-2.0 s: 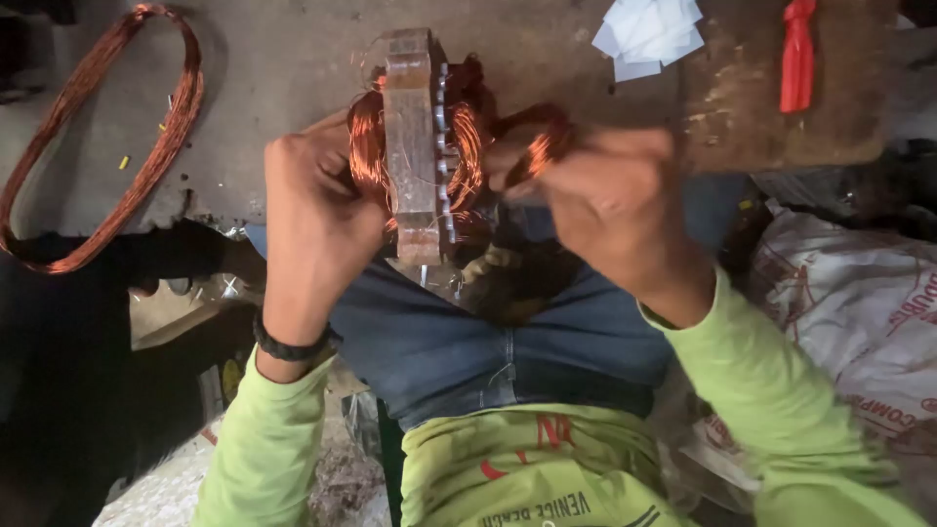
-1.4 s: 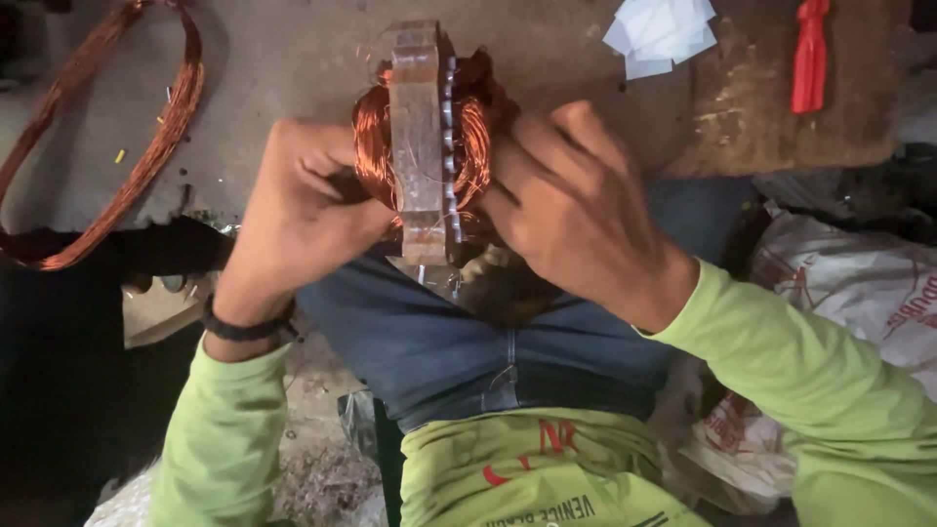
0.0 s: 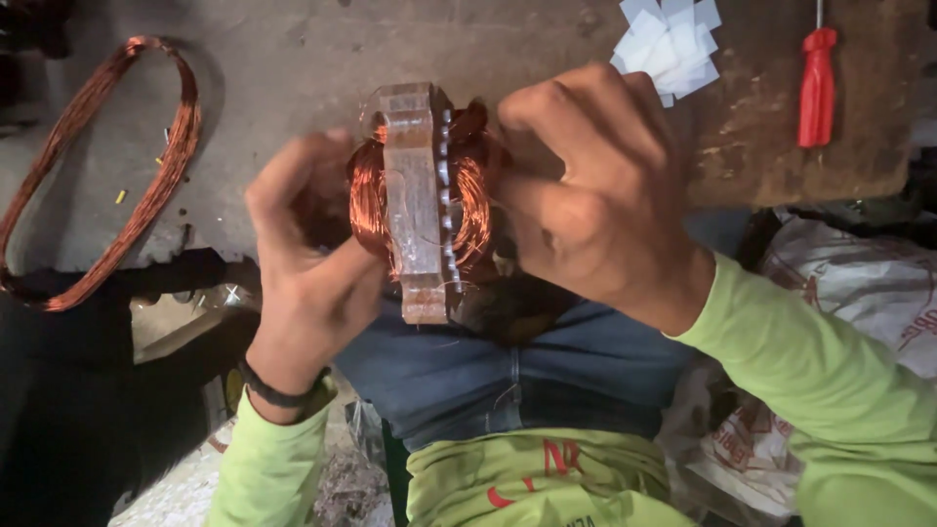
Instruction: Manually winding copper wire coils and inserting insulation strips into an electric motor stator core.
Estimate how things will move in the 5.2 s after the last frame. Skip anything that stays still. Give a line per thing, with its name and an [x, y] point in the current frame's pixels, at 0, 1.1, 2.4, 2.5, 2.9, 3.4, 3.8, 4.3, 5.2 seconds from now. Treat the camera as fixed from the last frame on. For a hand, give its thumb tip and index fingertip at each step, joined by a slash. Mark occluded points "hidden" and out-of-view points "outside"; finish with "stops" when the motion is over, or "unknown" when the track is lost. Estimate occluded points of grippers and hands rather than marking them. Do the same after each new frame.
stator core with copper windings: [419, 202] [413, 190] [422, 199] [421, 200] [445, 196] [432, 196] [432, 196] [432, 180] [442, 188]
left hand: [394, 223]/[405, 218] [389, 196]/[402, 176] [378, 226]/[383, 192] [370, 232]/[366, 221] [394, 213]/[409, 186] [407, 227]/[423, 186] [389, 217]/[408, 184] [391, 282]/[379, 259] [446, 273]/[402, 222]
right hand: [495, 183]/[493, 176] [488, 196]/[487, 173] [491, 227]/[493, 184] [493, 216]/[493, 182] [515, 221]/[530, 207] [483, 218]/[507, 186] [515, 211]/[520, 203] [647, 162]/[657, 126] [661, 220]/[621, 182]

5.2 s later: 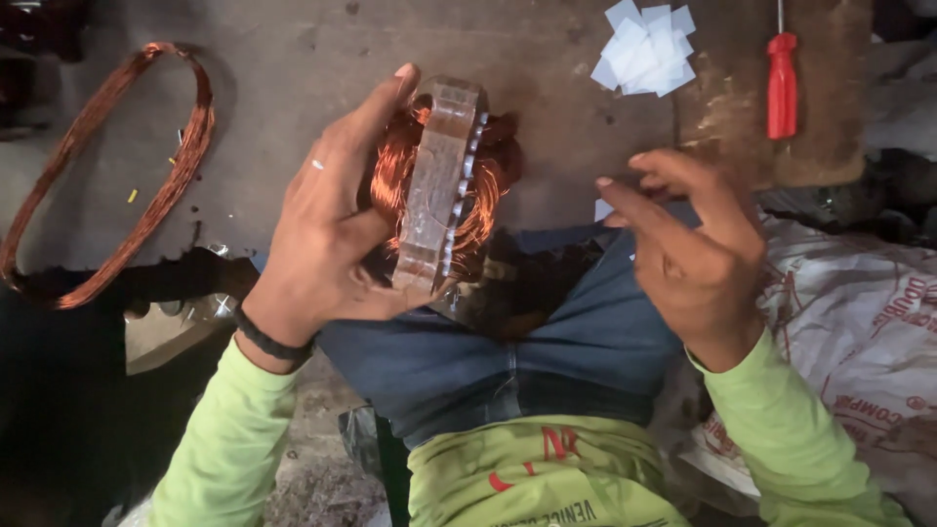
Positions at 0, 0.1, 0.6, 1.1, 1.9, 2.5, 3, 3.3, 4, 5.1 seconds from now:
stator core with copper windings: [439, 186] [438, 187] [452, 179] [468, 178] [473, 188] [473, 187] [472, 191] [456, 191] [438, 180] [449, 171]
left hand: [444, 268]/[400, 220] [440, 268]/[400, 221] [453, 269]/[418, 208] [456, 266]/[413, 211] [459, 280]/[422, 212] [449, 276]/[401, 220] [439, 289]/[399, 225] [426, 291]/[399, 223] [430, 274]/[410, 210] [475, 301]/[371, 161]
right hand: [647, 214]/[609, 177] [646, 214]/[603, 180] [521, 212]/[505, 189] [518, 219]/[508, 196] [510, 212]/[507, 191] [529, 206]/[533, 203] [526, 210]/[526, 204] [504, 204]/[509, 197] [518, 210]/[500, 200] [524, 213]/[501, 195]

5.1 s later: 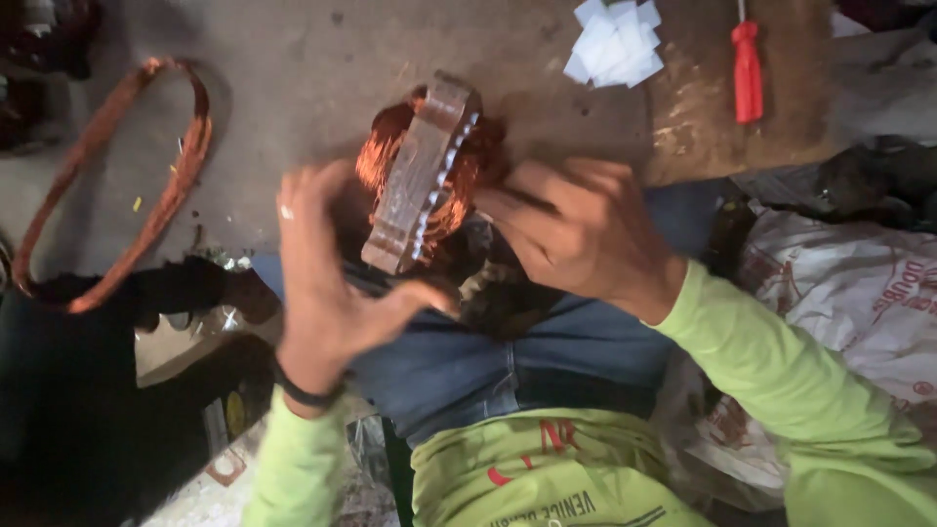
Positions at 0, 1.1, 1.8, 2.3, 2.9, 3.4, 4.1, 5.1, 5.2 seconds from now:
stator core with copper windings: [426, 173] [474, 146] [454, 161] [469, 156] [466, 154] [460, 147] [462, 162] [461, 174] [464, 175]
left hand: [457, 297]/[349, 167] [595, 95]/outside [572, 111]/[479, 97] [575, 110]/[476, 68] [571, 96]/[467, 98] [608, 93]/[482, 87] [574, 305]/[357, 161] [440, 252]/[424, 207] [442, 250]/[424, 206]
right hand: [503, 211]/[479, 194] [471, 358]/[468, 235] [476, 219]/[471, 225] [503, 197]/[495, 172] [496, 191]/[501, 180] [569, 230]/[578, 195] [511, 261]/[576, 163] [566, 183]/[516, 179] [572, 180]/[516, 174]

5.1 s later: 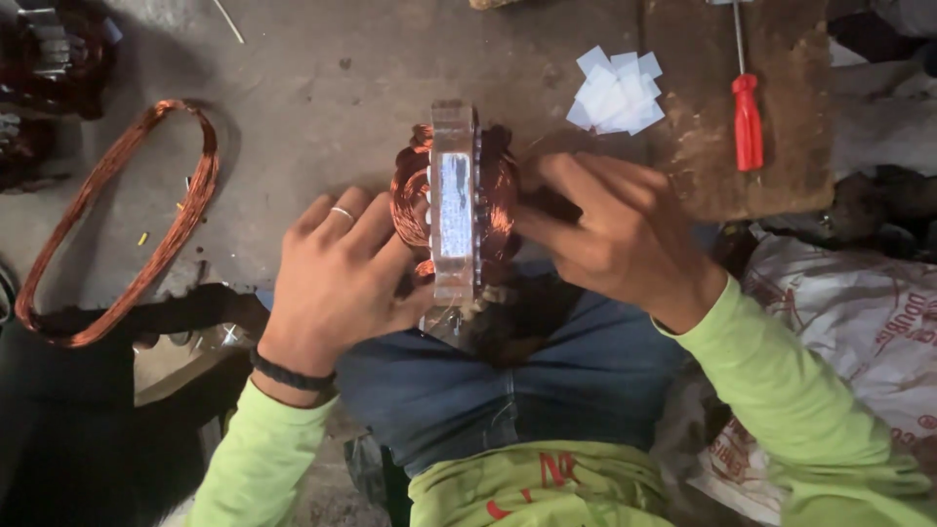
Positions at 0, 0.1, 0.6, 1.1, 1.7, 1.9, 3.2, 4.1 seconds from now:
stator core with copper windings: [454, 202] [456, 203] [462, 227] [449, 214] [455, 209] [457, 208] [455, 198] [445, 207]
left hand: [434, 278]/[418, 235] [436, 276]/[418, 233] [444, 282]/[431, 239] [391, 261]/[385, 203] [428, 220]/[428, 188] [423, 220]/[426, 190] [454, 224]/[483, 174] [446, 208]/[446, 170]
right hand: [556, 211]/[506, 208] [562, 208]/[506, 203] [559, 241]/[525, 213] [541, 216]/[541, 181] [512, 209]/[505, 199] [528, 209]/[520, 202] [564, 211]/[511, 204] [511, 203]/[512, 196]

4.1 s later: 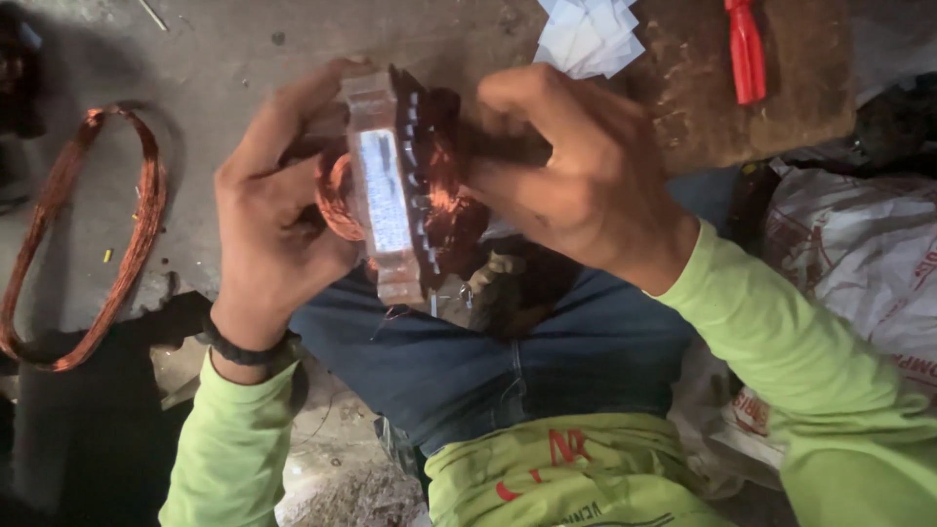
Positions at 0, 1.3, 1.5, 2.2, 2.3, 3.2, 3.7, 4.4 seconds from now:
stator core with copper windings: [392, 189] [402, 197] [385, 202] [404, 190] [398, 188] [388, 196] [380, 199] [417, 202]
left hand: [394, 189]/[386, 146] [385, 218]/[371, 174] [371, 233]/[353, 190] [368, 208]/[358, 164] [381, 208]/[373, 151] [394, 199]/[385, 152] [398, 202]/[375, 152] [383, 205]/[371, 181]
right hand: [461, 177]/[462, 168] [478, 188]/[494, 181] [483, 189]/[493, 178] [511, 192]/[495, 179] [460, 212]/[469, 182] [468, 192]/[463, 170] [473, 200]/[480, 181] [476, 192]/[471, 187]

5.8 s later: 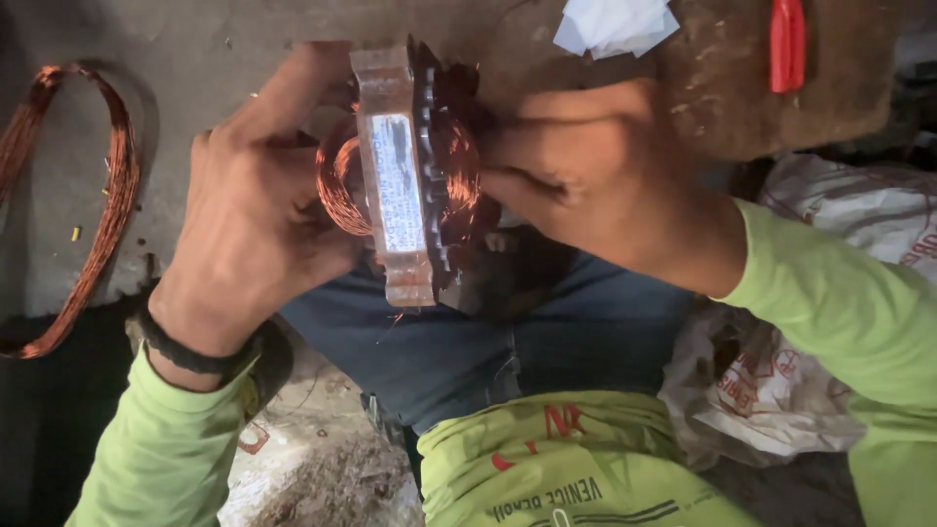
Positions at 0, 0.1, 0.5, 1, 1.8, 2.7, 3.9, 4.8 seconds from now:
stator core with copper windings: [400, 177] [409, 176] [419, 167] [421, 149] [414, 172] [417, 161] [439, 167] [439, 178]
left hand: [376, 204]/[392, 165] [367, 200]/[378, 168] [395, 183]/[384, 151] [356, 224]/[382, 193] [455, 251]/[412, 168] [441, 254]/[397, 171] [446, 268]/[404, 165] [437, 280]/[397, 184]
right hand: [493, 180]/[483, 162] [488, 179]/[496, 157] [498, 178]/[502, 153] [544, 177]/[508, 170] [457, 166]/[435, 37] outside [487, 168]/[484, 161] [489, 191]/[485, 169]

